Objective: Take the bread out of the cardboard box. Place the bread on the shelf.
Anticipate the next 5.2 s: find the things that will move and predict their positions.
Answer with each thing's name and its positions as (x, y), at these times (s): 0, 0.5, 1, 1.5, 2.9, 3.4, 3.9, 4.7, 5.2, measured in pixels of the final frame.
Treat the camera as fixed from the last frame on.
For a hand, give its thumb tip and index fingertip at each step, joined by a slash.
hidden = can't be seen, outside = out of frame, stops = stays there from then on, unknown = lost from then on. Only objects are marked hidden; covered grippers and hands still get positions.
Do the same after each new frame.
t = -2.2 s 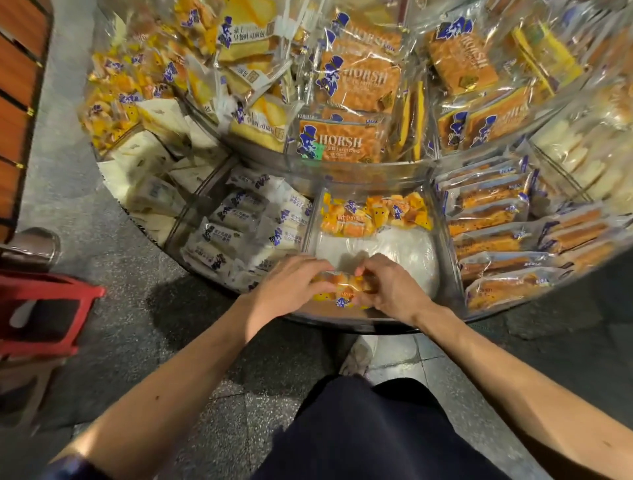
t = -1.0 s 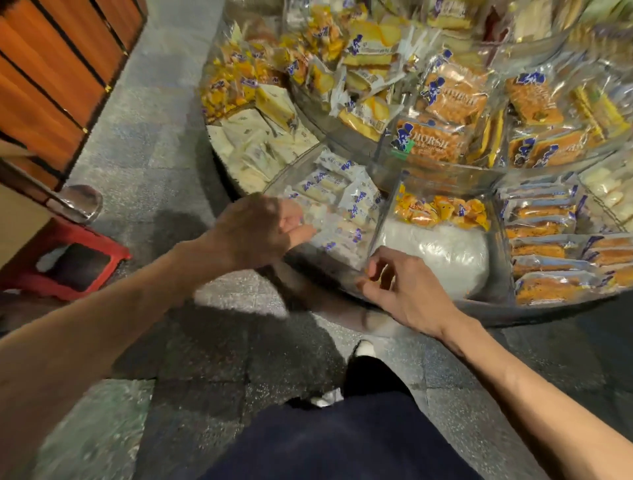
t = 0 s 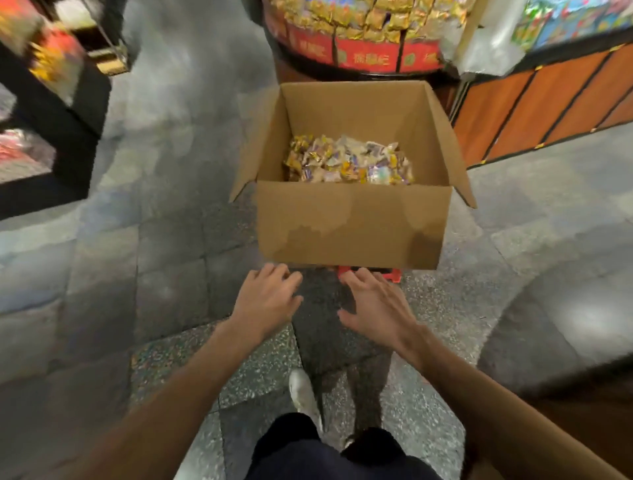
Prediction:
small white bread packet: hidden hidden (314, 190) (314, 190) (304, 155) (286, 120) (266, 91) outside outside
flat brown toast packet: hidden hidden (327, 188) (327, 188) (314, 163) (296, 141) (273, 139) outside outside
yellow mini bread packet: hidden hidden (347, 148) hidden (323, 144) (312, 107) (309, 113) outside hidden
small white bread packet: hidden hidden (315, 176) (315, 176) (315, 165) (316, 121) (333, 125) hidden hidden
left hand: (298, 299)/(292, 285) (302, 183)/(303, 181) (309, 177)/(304, 168) (313, 202)/(317, 185) (313, 159)/(306, 153) (297, 127)/(301, 122) (283, 107)/(295, 89) outside unknown
right hand: (334, 308)/(340, 277) (326, 195)/(334, 187) (337, 174)/(334, 172) (336, 181)/(338, 155) (319, 159)/(318, 165) (313, 116)/(309, 123) (310, 112)/(324, 121) outside unknown

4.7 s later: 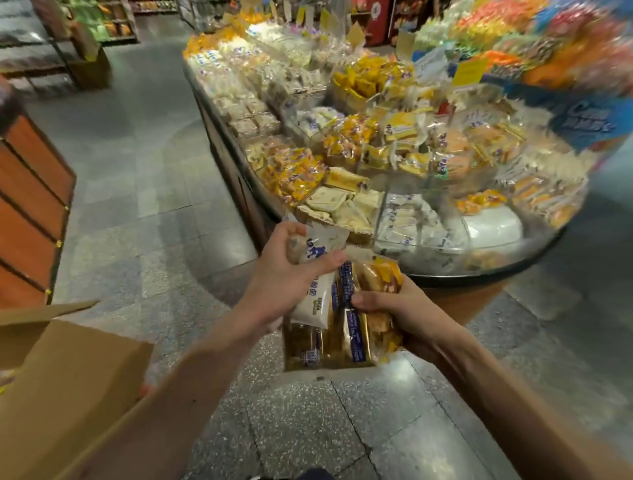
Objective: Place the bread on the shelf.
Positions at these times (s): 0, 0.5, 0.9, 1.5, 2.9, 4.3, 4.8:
small white bread packet: (318, 277) (425, 227) (436, 191) (437, 207) (428, 204) (411, 199) (413, 198)
flat brown toast packet: (331, 327) (447, 255) (470, 221) (510, 180) (496, 186) (458, 194) (449, 203)
yellow mini bread packet: (384, 302) (497, 228) (507, 194) (543, 157) (529, 165) (486, 175) (505, 177)
left hand: (351, 254)/(317, 226) (450, 211)/(427, 200) (452, 176)/(433, 171) (431, 199)/(424, 197) (435, 213)/(412, 191) (429, 178)/(418, 196) (467, 158)/(468, 183)
right hand: (349, 308)/(339, 283) (467, 252)/(453, 236) (489, 213)/(467, 218) (539, 169)/(509, 182) (521, 173)/(489, 186) (467, 182)/(457, 193) (490, 193)/(481, 193)

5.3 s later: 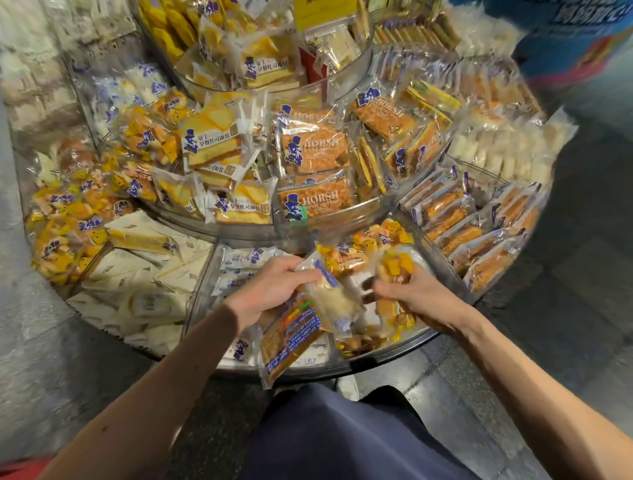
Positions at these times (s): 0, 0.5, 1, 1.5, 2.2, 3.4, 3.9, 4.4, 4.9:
flat brown toast packet: (290, 336) (288, 337) (291, 342) (292, 344) (233, 391) (175, 344) outside outside outside
yellow mini bread packet: (396, 289) (410, 288) (416, 315) (416, 323) (421, 317) (421, 317) hidden hidden hidden
small white bread packet: (331, 292) (321, 295) (323, 301) (326, 304) (283, 323) (258, 306) hidden hidden hidden
left hand: (322, 273)/(311, 292) (316, 278)/(307, 285) (316, 284)/(307, 295) (315, 286)/(307, 298) (251, 302)/(268, 305) (204, 294)/(186, 268) outside outside outside
right hand: (366, 287)/(368, 284) (404, 273)/(407, 280) (420, 296)/(406, 278) (425, 305)/(435, 313) (290, 323)/(297, 314) (225, 302)/(243, 277) outside outside outside

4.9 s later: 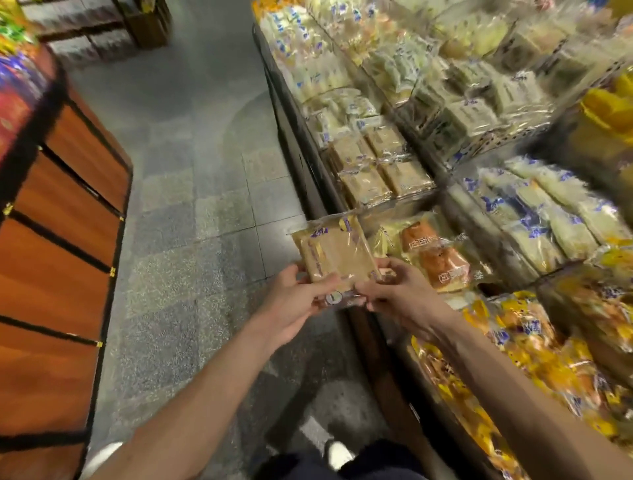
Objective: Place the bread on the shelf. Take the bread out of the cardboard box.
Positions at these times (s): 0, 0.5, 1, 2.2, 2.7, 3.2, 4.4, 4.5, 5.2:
flat brown toast packet: (335, 257) (324, 189) (352, 143) hidden hidden hidden hidden hidden hidden
left hand: (341, 284)/(330, 268) (305, 175)/(299, 171) (343, 128)/(349, 121) (291, 175)/(301, 174) outside outside outside outside outside
right hand: (354, 289)/(361, 273) (337, 186)/(358, 182) (352, 144)/(364, 143) (260, 204)/(285, 236) outside outside outside outside outside

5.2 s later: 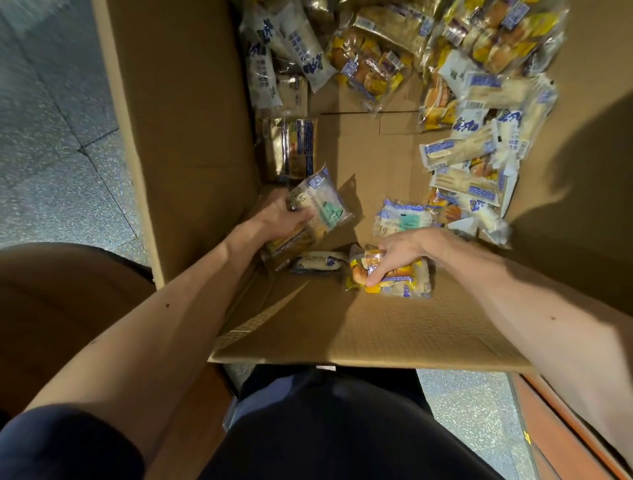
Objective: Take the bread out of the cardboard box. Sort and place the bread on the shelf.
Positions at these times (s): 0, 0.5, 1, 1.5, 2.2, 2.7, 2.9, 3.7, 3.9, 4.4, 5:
pale bread packet with blue and green label: (320, 201) (303, 188) outside outside outside outside outside outside outside outside outside
flat brown toast packet: (290, 242) (289, 270) outside outside outside outside outside outside outside outside outside
yellow mini bread packet: (381, 268) (413, 249) outside outside outside outside outside outside outside outside outside
pale bread packet with blue and green label: (404, 283) (420, 289) outside outside outside outside outside outside outside outside outside
left hand: (312, 209)/(313, 205) (294, 210)/(292, 214) outside outside outside outside outside outside outside outside outside
right hand: (365, 283)/(379, 249) (391, 266)/(407, 246) unknown

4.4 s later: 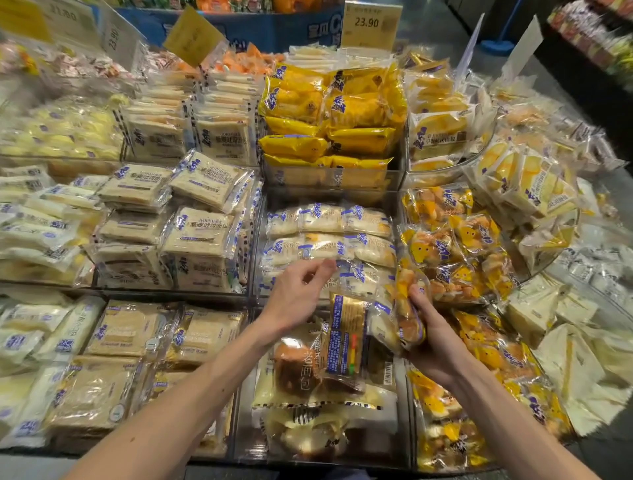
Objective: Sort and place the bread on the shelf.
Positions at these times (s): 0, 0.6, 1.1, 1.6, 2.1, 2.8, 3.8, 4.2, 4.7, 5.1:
flat brown toast packet: (356, 341) (353, 353) (394, 331) (395, 336) (378, 347) (357, 361) (185, 446) (173, 399) (179, 407) (179, 407)
yellow mini bread packet: (409, 307) (394, 305) (432, 306) (433, 308) (424, 319) (409, 337) (226, 385) (210, 397) (217, 421) (332, 424)
pale bread packet with blue and green label: (386, 322) (357, 309) (337, 252) (333, 272) (331, 275) (333, 282) stops
left hand: (341, 259)/(339, 272) (342, 292)/(343, 309) (313, 242)/(315, 207) (322, 280)/(327, 264) (328, 292)/(333, 276) (360, 344)/(349, 339) (170, 435)/(166, 386) (166, 382)/(181, 366) (195, 369)/(215, 361) (323, 453)/(339, 386)
right hand: (403, 289)/(378, 295) (389, 291)/(365, 293) (431, 287)/(409, 289) (432, 295)/(409, 298) (419, 306)/(397, 305) (407, 323)/(381, 320) (215, 385)/(209, 391) (190, 392)/(206, 387) (186, 424)/(223, 397) (374, 418)/(331, 401)

